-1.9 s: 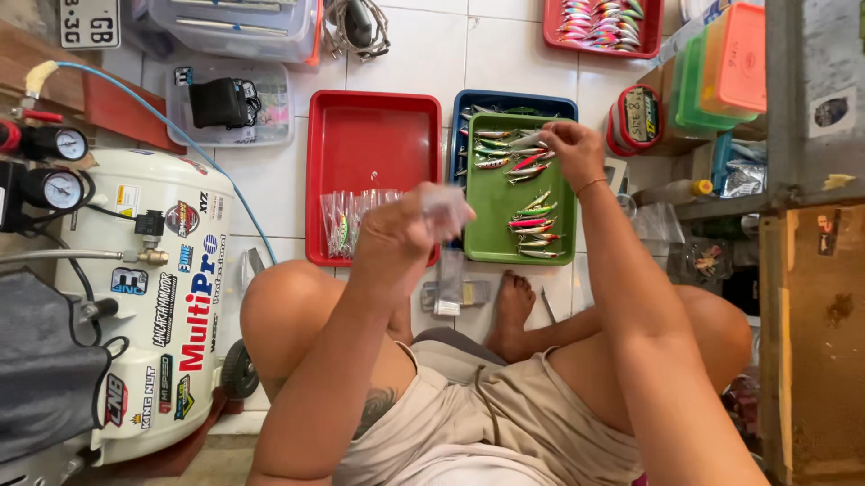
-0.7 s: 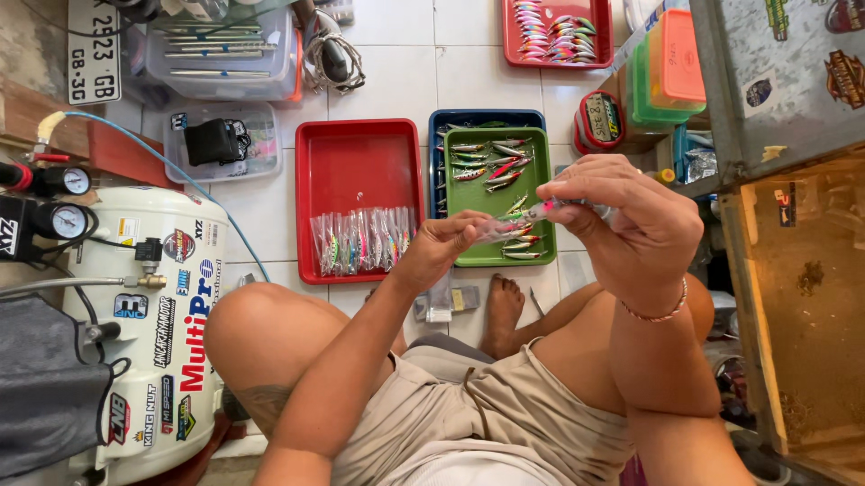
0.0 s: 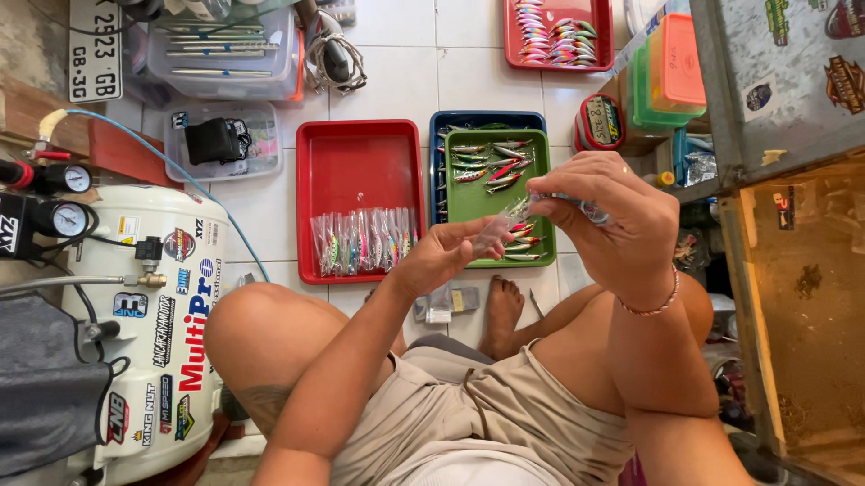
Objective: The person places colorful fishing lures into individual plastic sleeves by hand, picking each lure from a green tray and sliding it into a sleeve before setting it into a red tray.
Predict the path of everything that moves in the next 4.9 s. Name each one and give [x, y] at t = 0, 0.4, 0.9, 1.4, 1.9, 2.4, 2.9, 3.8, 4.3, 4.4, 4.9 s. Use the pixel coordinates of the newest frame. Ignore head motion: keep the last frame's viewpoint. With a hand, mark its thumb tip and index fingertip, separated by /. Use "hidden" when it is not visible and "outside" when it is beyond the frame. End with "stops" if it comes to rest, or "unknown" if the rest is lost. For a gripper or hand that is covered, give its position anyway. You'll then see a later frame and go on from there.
white spotted lure with pink head: [543, 201] [532, 199] [503, 205] [484, 226] [490, 181] [434, 182] [428, 192] [442, 193] [362, 232] stops
clear plastic sleeve: [495, 229] [501, 218] [492, 216] [482, 227] [480, 185] [442, 182] [442, 196] [446, 189] [362, 224] [362, 231] [365, 232]
left hand: [469, 247]/[502, 222] [474, 237]/[495, 214] [464, 224]/[490, 209] [463, 222]/[493, 212] [472, 230]/[447, 169] [383, 182]/[374, 151] [398, 188]/[392, 150] [427, 194]/[425, 187] [356, 242]/[360, 241] [358, 252]/[360, 252] [375, 250]/[365, 240]
right hand: [529, 202]/[537, 187] [539, 180]/[543, 165] [503, 180]/[512, 159] [492, 197]/[506, 197] [530, 136]/[532, 159] [493, 181]/[497, 158] [466, 203]/[479, 189] [483, 154]/[475, 139] [440, 291]/[440, 249] [440, 296]/[441, 256] [451, 268]/[449, 261]

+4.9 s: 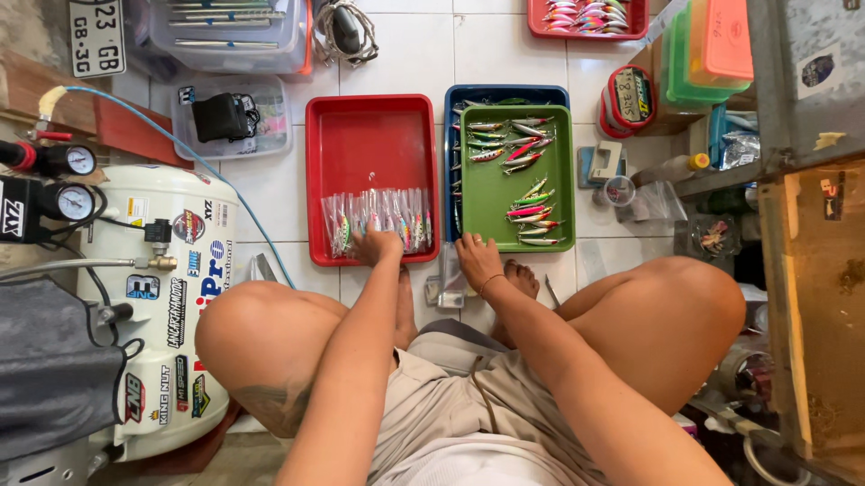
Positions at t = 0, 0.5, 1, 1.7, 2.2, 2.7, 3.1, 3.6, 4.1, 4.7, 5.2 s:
clear plastic sleeve: [451, 270] [453, 258] [488, 219] [484, 232] [483, 231] [479, 235] [490, 235] [483, 230] [512, 349] [476, 306] [440, 302]
left hand: [384, 233]/[374, 222] [436, 190]/[432, 191] [485, 188]/[509, 178] [474, 205]/[499, 180] [470, 206]/[492, 182] [470, 212]/[493, 186] [489, 221]/[496, 258] [487, 211]/[497, 222] [472, 325]/[500, 310] [450, 323]/[492, 323] [442, 299]/[482, 300]
right hand: [462, 252]/[460, 245] [459, 230]/[460, 226] [491, 175]/[485, 167] [487, 198]/[496, 186] [481, 198]/[484, 183] [481, 200]/[491, 186] [509, 232]/[488, 240] [490, 222]/[488, 228] [587, 64]/[576, 69] [500, 158]/[499, 167] [489, 157]/[493, 172]

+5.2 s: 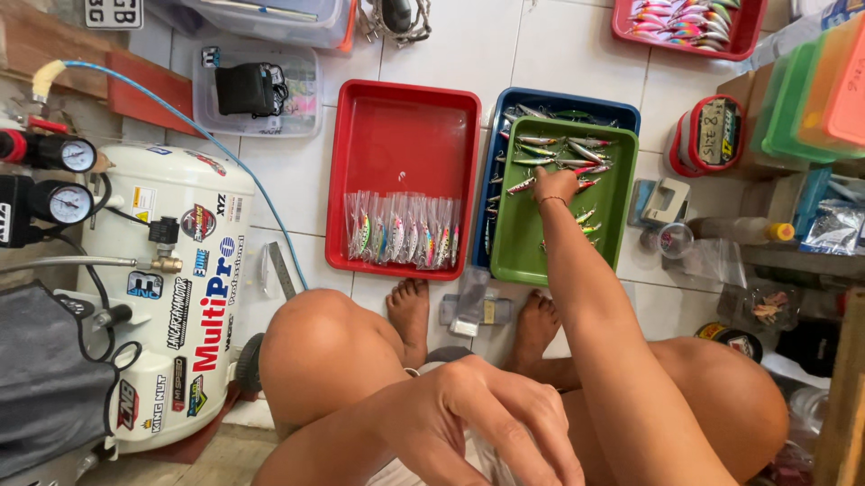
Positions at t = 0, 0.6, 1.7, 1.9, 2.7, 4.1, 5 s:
clear plastic sleeve: [487, 456] outside [548, 293] [550, 302] [555, 308] [549, 297] [552, 260]
pink lure with black stripes: [523, 185] [524, 208] outside outside outside [580, 330] [586, 294]
left hand: outside outside [533, 304]/[554, 298] [535, 312]/[554, 311] [531, 322]/[565, 321] [517, 275]/[551, 289] [479, 313]/[524, 222]
right hand: [538, 168]/[539, 186] [532, 187]/[535, 193] [700, 459]/[719, 423] [675, 465]/[700, 435] [635, 405]/[664, 394] [594, 293]/[600, 277] [648, 260]/[649, 225]

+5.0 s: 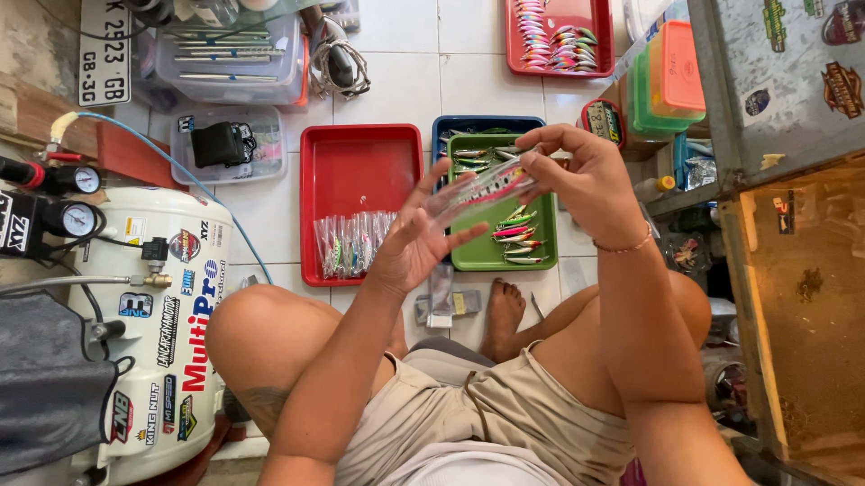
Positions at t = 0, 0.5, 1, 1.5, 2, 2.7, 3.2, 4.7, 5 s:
clear plastic sleeve: [476, 192] [442, 185] [445, 197] [455, 202] [437, 177] [366, 241] hidden hidden hidden
pink lure with black stripes: [492, 186] [440, 187] [427, 190] [440, 201] [431, 183] [366, 250] hidden hidden hidden
clear plastic sleeve: hidden hidden hidden hidden hidden [438, 292] [438, 292] [462, 254] [466, 251]
left hand: [420, 212]/[446, 159] [386, 181]/[386, 153] [373, 178]/[393, 146] [407, 179]/[402, 159] [402, 179]/[398, 173] [373, 272]/[371, 274] [356, 190]/[343, 181] [461, 215]/[496, 230] [484, 224]/[485, 259]
right hand: [529, 159]/[525, 139] [481, 188]/[474, 172] [468, 206]/[476, 199] [482, 209]/[479, 188] [480, 158]/[475, 149] [442, 294]/[443, 272] [443, 276]/[446, 268] [481, 230]/[482, 228] [476, 250]/[484, 245]

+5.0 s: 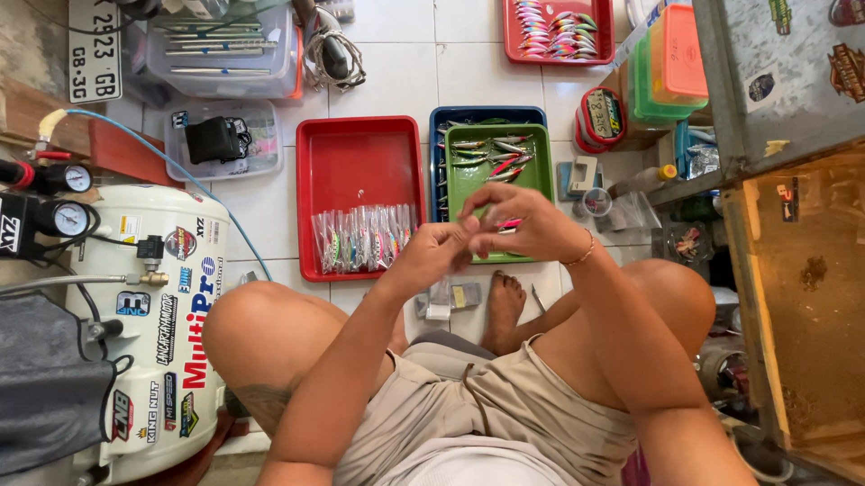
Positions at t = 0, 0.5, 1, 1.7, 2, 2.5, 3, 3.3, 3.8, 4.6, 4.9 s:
clear plastic sleeve: [462, 247] [493, 190] hidden hidden hidden [473, 401] [463, 391] [461, 392] [471, 386] [422, 234] [426, 234]
red and silver lure: hidden hidden hidden [501, 179] [497, 187] [488, 200] [485, 198] [483, 195] stops
left hand: [477, 220]/[480, 256] [465, 208]/[475, 203] [476, 363]/[513, 362] [438, 282]/[486, 279] [441, 299]/[481, 294] [439, 357]/[474, 353] [434, 338]/[467, 335] [432, 338]/[465, 337] [425, 333]/[455, 321] [385, 226]/[390, 202] [386, 228]/[390, 201]
right hand: [469, 248]/[478, 242] [486, 206]/[487, 198] [540, 140]/[540, 147] [515, 168]/[519, 170] [512, 172]/[513, 173] [504, 187]/[505, 189] [501, 189]/[500, 192] [496, 185]/[495, 190] stops

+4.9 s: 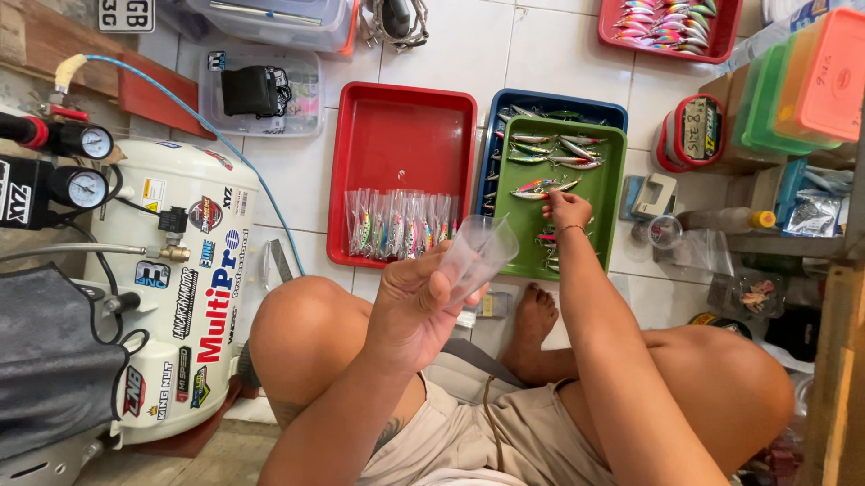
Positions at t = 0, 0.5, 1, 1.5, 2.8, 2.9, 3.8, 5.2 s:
clear plastic sleeve: [476, 257] [466, 241] [501, 216] [541, 284] [552, 302] [558, 301] [558, 296] [536, 303]
red and silver lure: [530, 196] [532, 189] [635, 173] [650, 381] [668, 366] [659, 359] [628, 347] [536, 311]
left hand: [442, 284]/[452, 248] [438, 266]/[447, 232] [480, 230]/[484, 220] [515, 282]/[536, 279] [522, 302]/[551, 305] [523, 303]/[555, 305] [515, 298]/[555, 302] [506, 274]/[546, 294]
right hand: [550, 188]/[554, 192] [549, 169]/[550, 169] [677, 125]/[709, 125] [642, 391]/[673, 374] [631, 367]/[669, 351] [629, 354]/[667, 341] [631, 341]/[661, 322] [559, 311]/[565, 305]

